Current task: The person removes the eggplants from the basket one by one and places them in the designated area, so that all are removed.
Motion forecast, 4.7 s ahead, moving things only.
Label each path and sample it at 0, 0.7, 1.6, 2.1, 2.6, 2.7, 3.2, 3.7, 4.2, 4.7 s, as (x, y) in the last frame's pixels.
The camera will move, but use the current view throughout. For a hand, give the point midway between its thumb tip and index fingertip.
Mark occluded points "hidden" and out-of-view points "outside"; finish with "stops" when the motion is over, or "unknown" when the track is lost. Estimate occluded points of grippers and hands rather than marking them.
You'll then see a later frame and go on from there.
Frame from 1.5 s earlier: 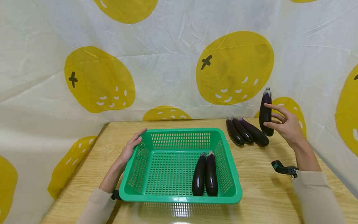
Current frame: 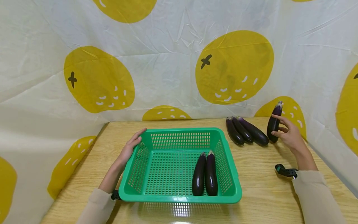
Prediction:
dark purple eggplant: (274, 123) (264, 131) (261, 130) stops
right hand: (276, 123) (276, 125) (274, 134) (273, 132) (272, 132) (272, 132) (274, 133) (275, 129) (268, 119) (258, 117)

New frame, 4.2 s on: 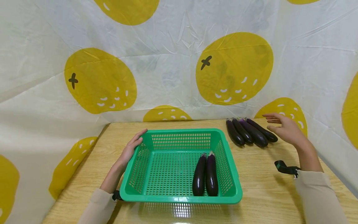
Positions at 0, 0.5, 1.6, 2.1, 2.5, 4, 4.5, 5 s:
dark purple eggplant: (199, 176) (199, 176) (199, 176) (199, 176) (199, 177) (190, 173) (187, 165) (183, 158)
right hand: (269, 120) (258, 118) (199, 145) (196, 159) (194, 162) (183, 169) (182, 161) (181, 155)

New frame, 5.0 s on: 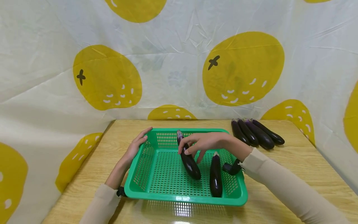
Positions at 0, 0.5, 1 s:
dark purple eggplant: (187, 157) (191, 146) (199, 138)
right hand: (185, 154) (192, 143) (202, 140)

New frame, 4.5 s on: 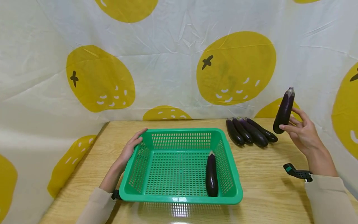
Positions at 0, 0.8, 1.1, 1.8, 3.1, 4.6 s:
dark purple eggplant: (284, 112) (286, 122) (285, 124) (287, 125) (276, 129) (272, 129)
right hand: (291, 117) (290, 125) (291, 127) (288, 131) (287, 133) (288, 134)

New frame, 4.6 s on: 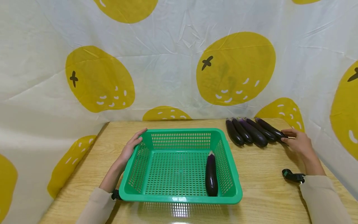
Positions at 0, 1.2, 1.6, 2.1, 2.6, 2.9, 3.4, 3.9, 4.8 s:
right hand: (288, 135) (284, 135) (285, 135) (284, 134) (285, 133) (285, 128) (275, 117) (258, 118) (222, 139)

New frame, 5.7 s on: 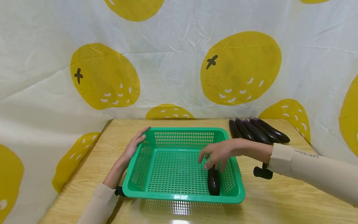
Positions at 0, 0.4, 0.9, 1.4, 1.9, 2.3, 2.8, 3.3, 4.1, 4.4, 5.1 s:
dark purple eggplant: (213, 175) (210, 175) (204, 174) (201, 174) (202, 165) (202, 159) (207, 151) (213, 147) (227, 134) (232, 131) (239, 127)
right hand: (206, 167) (204, 171) (197, 174) (197, 173) (195, 165) (196, 160) (202, 157) (210, 151) (232, 137) (237, 133) (243, 127)

